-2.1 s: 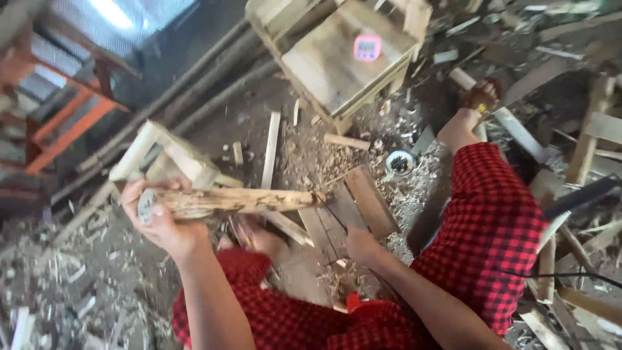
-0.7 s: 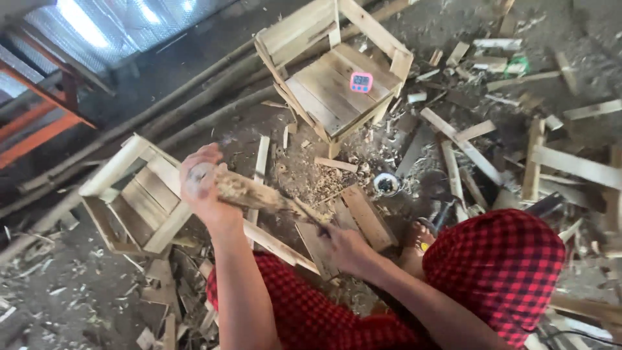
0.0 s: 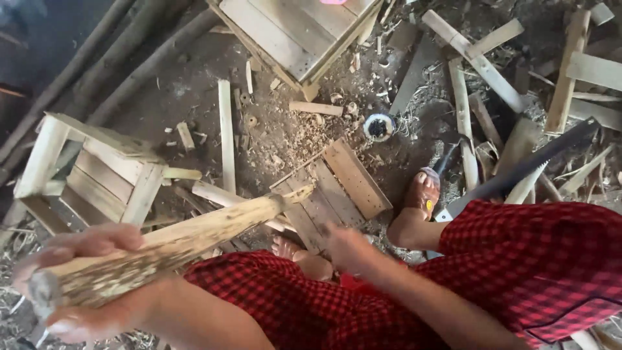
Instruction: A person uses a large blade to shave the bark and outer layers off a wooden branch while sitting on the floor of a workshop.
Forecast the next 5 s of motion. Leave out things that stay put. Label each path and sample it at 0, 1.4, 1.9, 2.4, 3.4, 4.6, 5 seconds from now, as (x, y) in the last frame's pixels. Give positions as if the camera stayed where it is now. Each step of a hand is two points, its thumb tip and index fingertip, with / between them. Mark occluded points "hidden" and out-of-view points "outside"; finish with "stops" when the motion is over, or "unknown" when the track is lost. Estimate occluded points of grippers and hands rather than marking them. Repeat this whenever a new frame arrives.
partly debarked wooden branch: (175, 245) (194, 229) (189, 197) (181, 208) (165, 225) (184, 212) (186, 214)
long curved dark blade: (321, 229) (323, 217) (316, 219) (330, 210) (332, 210) (321, 205) (314, 213)
left hand: (56, 321)/(57, 262) (90, 295)/(86, 239) (128, 211)/(106, 180) (127, 225)/(97, 197) (97, 243)/(58, 219) (95, 266)/(93, 218) (116, 269)/(109, 221)
right hand: (318, 254)/(317, 256) (334, 237)/(335, 235) (331, 236)/(329, 228) (337, 232)/(334, 230) (337, 226)/(342, 222) (333, 225)/(335, 219) (329, 231)/(326, 222)

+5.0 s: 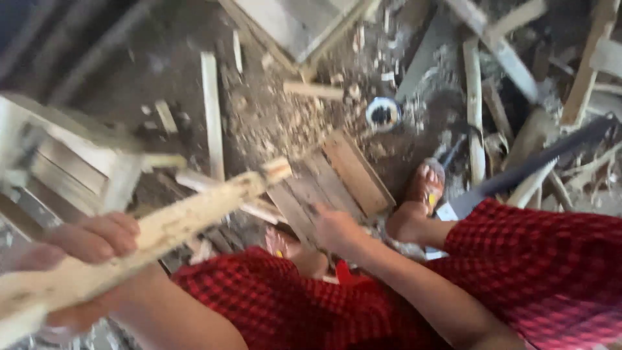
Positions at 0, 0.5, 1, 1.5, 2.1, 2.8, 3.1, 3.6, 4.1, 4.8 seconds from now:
partly debarked wooden branch: (160, 230) (137, 223) (145, 224) (169, 215) (130, 225) (84, 231) (95, 233) (82, 237) (80, 243) (88, 263)
long curved dark blade: (306, 205) (318, 193) (302, 213) (318, 197) (316, 192) (317, 189) (311, 199) (318, 194) (326, 185) (322, 201)
left hand: (67, 306)/(54, 250) (47, 271)/(20, 225) (23, 267)/outside (42, 266)/(20, 220) (139, 197)/(31, 227) (140, 187)/(30, 241) (153, 194)/(43, 231) (146, 197)/(37, 234) (172, 202)/(32, 243) (149, 218)/(46, 252)
right hand: (321, 226)/(319, 216) (325, 218)/(331, 219) (318, 233)/(315, 215) (328, 214)/(325, 205) (329, 215)/(327, 206) (330, 218)/(331, 212) (325, 222)/(327, 217) (333, 219)/(333, 208) (339, 228)/(339, 216) (335, 220)/(334, 214)

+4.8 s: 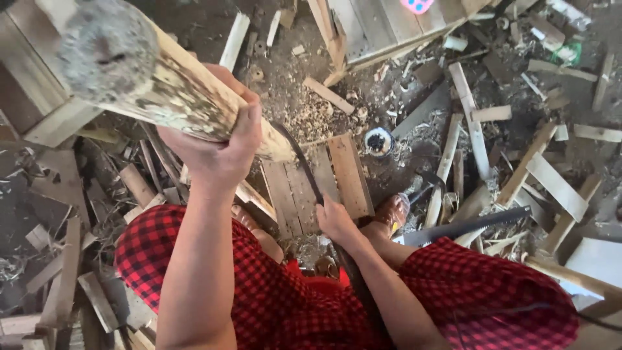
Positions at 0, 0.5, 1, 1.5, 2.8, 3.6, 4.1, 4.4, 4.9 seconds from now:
partly debarked wooden branch: (185, 100) (172, 90) (180, 82) (173, 67) (178, 71) (179, 85) (187, 80) (208, 105) (214, 103)
long curved dark blade: (314, 187) (312, 187) (315, 185) (314, 182) (313, 183) (315, 176) (316, 176) (305, 176) (300, 181)
left hand: (251, 95)/(176, 61) (248, 100)/(187, 60) (248, 88)/(183, 50) (217, 60)/(127, 35) (219, 77)/(155, 22) (171, 63)/(98, 30) (185, 82)/(153, 13) (146, 96)/(134, 43) (186, 79)/(157, 38)
right hand: (320, 207)/(318, 203) (319, 211)/(320, 207) (322, 205)/(323, 202) (327, 209)/(326, 199) (317, 202)/(315, 203) (317, 198)/(315, 194) (318, 193)/(314, 197) (313, 202)/(315, 190) (304, 206)/(307, 198)

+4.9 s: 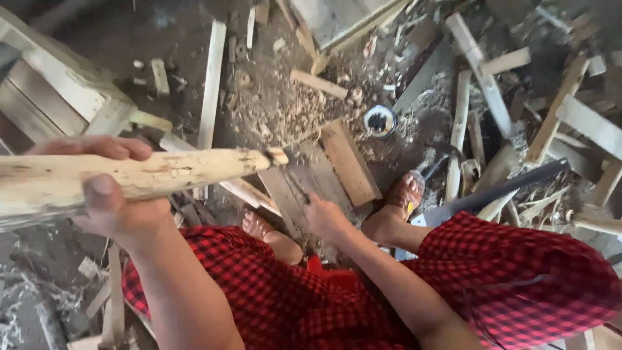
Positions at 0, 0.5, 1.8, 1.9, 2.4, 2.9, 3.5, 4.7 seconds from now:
partly debarked wooden branch: (146, 177) (126, 180) (138, 192) (143, 186) (142, 203) (153, 210) (171, 198) (167, 205)
long curved dark blade: (299, 191) (310, 185) (300, 192) (281, 217) (280, 217) (305, 202) (314, 193) (276, 207)
left hand: (102, 169)/(58, 139) (122, 170)/(85, 142) (65, 190)/(30, 139) (50, 211)/outside (67, 239)/outside (71, 289)/(56, 190) (22, 296)/(23, 204) (44, 288)/(10, 200)
right hand: (309, 215)/(312, 205) (313, 208)/(315, 205) (308, 212)/(312, 201) (300, 239)/(296, 217) (297, 240)/(299, 226) (318, 227)/(314, 214) (320, 220)/(322, 216) (306, 235)/(303, 238)

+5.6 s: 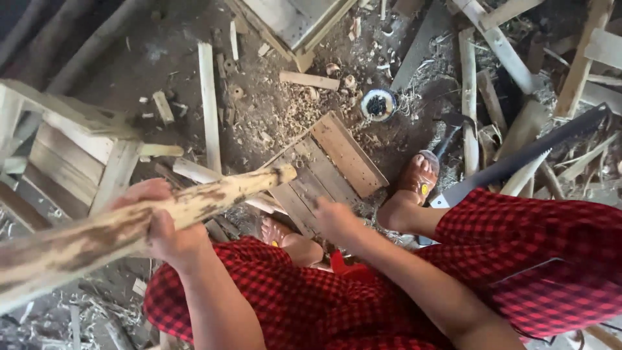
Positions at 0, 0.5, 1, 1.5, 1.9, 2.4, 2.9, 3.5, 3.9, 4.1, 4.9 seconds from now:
partly debarked wooden branch: (151, 222) (156, 202) (151, 198) (149, 192) (151, 189) (165, 190) (164, 190) (172, 192) (179, 193) (174, 195) (177, 215)
long curved dark blade: (310, 200) (269, 202) (277, 206) (300, 187) (306, 178) (303, 191) (267, 198) (263, 212) (268, 217) (302, 193) (310, 185)
left hand: (151, 202)/(109, 198) (142, 201)/(97, 192) (125, 189)/(81, 189) (115, 196)/(68, 177) (115, 184)/(80, 181) (141, 200)/(122, 177) (90, 210)/(94, 189) (121, 207)/(109, 186) (141, 210)/(133, 189) (140, 207)/(139, 191) (103, 249)/(82, 222)
right hand: (313, 221)/(314, 214) (287, 237)/(293, 229) (310, 229)/(311, 230) (308, 206)/(308, 201) (309, 202)/(310, 191) (314, 216)/(312, 203) (292, 232)/(290, 211) (303, 231)/(300, 212) (297, 235)/(301, 222) (316, 218)/(313, 207) (319, 199)/(315, 208)

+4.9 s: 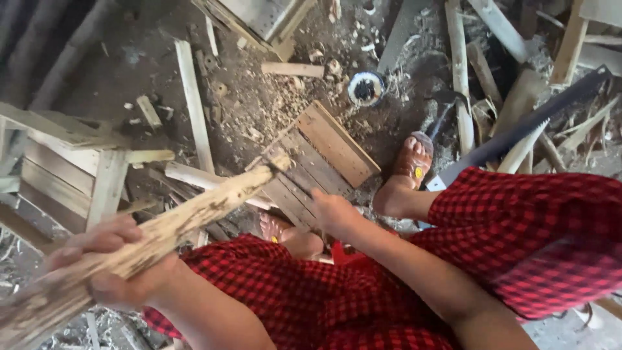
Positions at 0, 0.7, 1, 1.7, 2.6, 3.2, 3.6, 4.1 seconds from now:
partly debarked wooden branch: (160, 236) (159, 223) (157, 229) (158, 216) (152, 200) (151, 200) (142, 204) (158, 210)
long curved dark blade: (301, 188) (253, 217) (271, 210) (288, 202) (302, 180) (281, 185) (296, 177) (287, 190)
left hand: (89, 279)/(65, 256) (80, 279)/(52, 253) (97, 265)/(89, 251) (68, 261)/(39, 244) (63, 234)/(42, 217) (49, 233)/(37, 216) (45, 231)/(15, 228) (72, 243)/(25, 222)
right hand: (310, 201)/(309, 210) (286, 232)/(286, 220) (294, 231)/(293, 218) (297, 221)/(304, 218) (312, 199)/(311, 192) (301, 206)/(298, 192) (306, 204)/(301, 195) (304, 209)/(303, 193)

